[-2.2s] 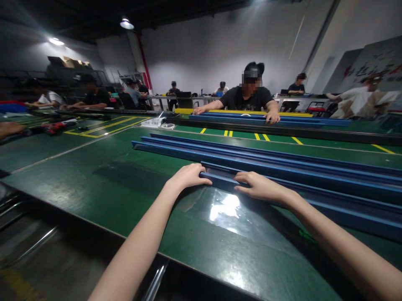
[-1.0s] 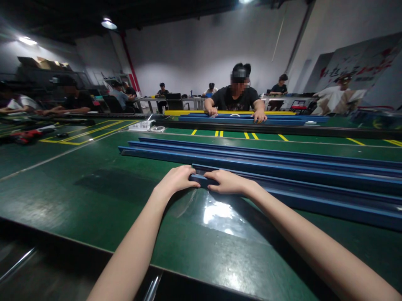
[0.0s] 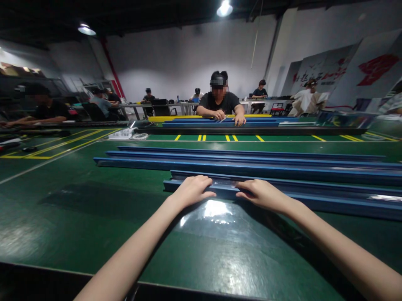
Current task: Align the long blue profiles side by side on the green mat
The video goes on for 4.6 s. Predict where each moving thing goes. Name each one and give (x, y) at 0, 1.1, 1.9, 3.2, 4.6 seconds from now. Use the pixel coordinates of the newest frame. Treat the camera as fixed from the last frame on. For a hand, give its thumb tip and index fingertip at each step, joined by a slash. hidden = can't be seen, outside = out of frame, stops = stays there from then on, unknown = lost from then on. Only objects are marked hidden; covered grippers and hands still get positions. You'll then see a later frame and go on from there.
long blue channel profile: (301, 197) (277, 191) (270, 187) (259, 183) (247, 178)
left hand: (215, 195)/(210, 188) (181, 183)/(178, 183) (207, 183)/(205, 182) (208, 179)/(209, 180) (196, 165)/(193, 172)
right hand: (237, 195)/(236, 191) (200, 187)/(206, 186) (219, 183)/(221, 182) (233, 181)/(237, 181) (268, 168)/(271, 177)

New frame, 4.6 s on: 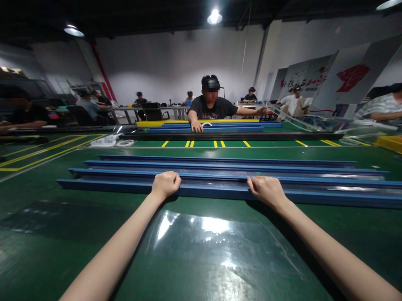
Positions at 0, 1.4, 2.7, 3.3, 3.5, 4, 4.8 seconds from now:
long blue channel profile: (229, 188) (222, 174) (217, 174) stops
long blue channel profile: (219, 164) (219, 164) (216, 163) (218, 153) (218, 159) (218, 187) (213, 197)
left hand: (177, 176)/(175, 183) (185, 164)/(184, 167) (209, 146)/(202, 155) (210, 135)/(204, 143) (210, 138)/(204, 146) (201, 173)/(198, 174) (193, 184)/(194, 180)
right hand: (248, 179)/(253, 187) (241, 164)/(244, 169) (217, 145)/(225, 156) (225, 136)/(229, 144) (228, 141)/(232, 147) (228, 173)/(229, 171) (218, 186)/(219, 182)

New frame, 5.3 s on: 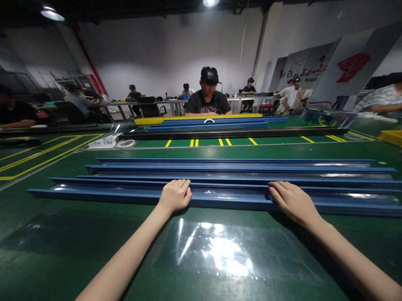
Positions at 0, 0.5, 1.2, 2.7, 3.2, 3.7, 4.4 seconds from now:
long blue channel profile: (220, 196) (215, 196) (160, 197) (133, 200) (129, 201) (131, 201) (134, 204)
clear plastic film strip: (181, 246) (181, 246) (181, 246) (181, 246) (181, 246) (181, 246) (181, 220)
left hand: (189, 188)/(190, 183) (187, 186)/(187, 183) (215, 187)/(213, 188) (232, 190)/(230, 186) (232, 191)/(231, 185) (232, 190)/(230, 185) (236, 194)/(234, 190)
right hand: (271, 189)/(269, 186) (278, 188)/(274, 187) (225, 190)/(226, 191) (263, 190)/(263, 193) (256, 214)/(259, 209) (267, 244)/(269, 229) (271, 197)/(269, 201)

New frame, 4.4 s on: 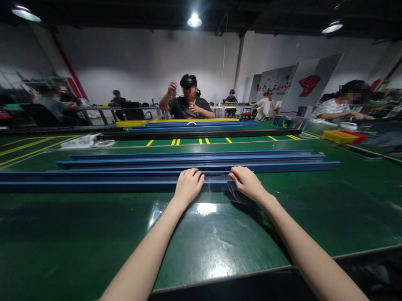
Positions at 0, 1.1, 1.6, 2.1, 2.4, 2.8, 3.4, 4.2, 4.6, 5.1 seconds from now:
clear plastic film strip: (154, 201) (147, 182) (141, 179) (135, 180) (132, 181) (128, 180) (127, 175) (125, 177) (123, 177) (122, 178)
left hand: (204, 176)/(203, 174) (219, 190)/(222, 180) (219, 191)/(220, 178) (205, 176)/(201, 173) (197, 173)/(192, 172) (195, 173)/(190, 171) (208, 178)/(203, 173) (212, 180)/(209, 175) (206, 175)/(201, 176) (206, 178)/(201, 174)
right hand: (230, 175)/(230, 179) (247, 166)/(249, 168) (228, 176)/(227, 172) (239, 174)/(237, 171) (247, 174)/(243, 172) (253, 173)/(248, 171) (236, 173)/(239, 172) stops

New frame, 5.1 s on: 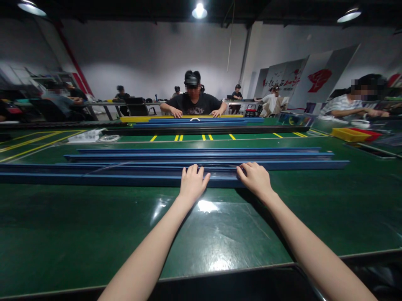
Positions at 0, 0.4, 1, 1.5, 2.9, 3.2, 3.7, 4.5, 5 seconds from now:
left hand: (209, 174)/(204, 170) (217, 181)/(215, 172) (209, 173)/(205, 172) (216, 178)/(215, 174) (212, 174)/(208, 174) (222, 184)/(222, 175) (210, 173)/(204, 175) (210, 172)/(205, 177) (223, 185)/(223, 175)
right hand: (238, 168)/(241, 171) (241, 166)/(244, 171) (233, 172)/(234, 171) (230, 173)/(229, 171) (238, 168)/(241, 174) (229, 174)/(229, 173) (239, 166)/(242, 173) (238, 166)/(240, 173) (229, 174)/(229, 173)

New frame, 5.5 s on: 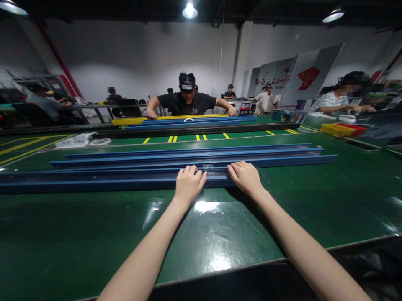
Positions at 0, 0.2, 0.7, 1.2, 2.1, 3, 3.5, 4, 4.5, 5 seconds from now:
long blue channel profile: (107, 181) (107, 181) (107, 182) (107, 181) (108, 181) (117, 182) stops
clear plastic film strip: (113, 177) (113, 177) (113, 177) (113, 178) (113, 177) (122, 178) stops
left hand: (206, 173)/(201, 177) (209, 177)/(205, 176) (213, 179)/(210, 179) (210, 178)/(207, 175) (216, 183)/(213, 176) (228, 184)/(228, 174) (227, 185)/(228, 176) (227, 186)/(229, 178) stops
right hand: (228, 167)/(231, 172) (227, 169)/(230, 173) (221, 173)/(220, 170) (225, 169)/(229, 173) (252, 158)/(247, 161) (251, 164)/(249, 173) (249, 165)/(250, 174) (251, 166)/(250, 172) (249, 170)/(254, 176) (249, 171)/(254, 178)

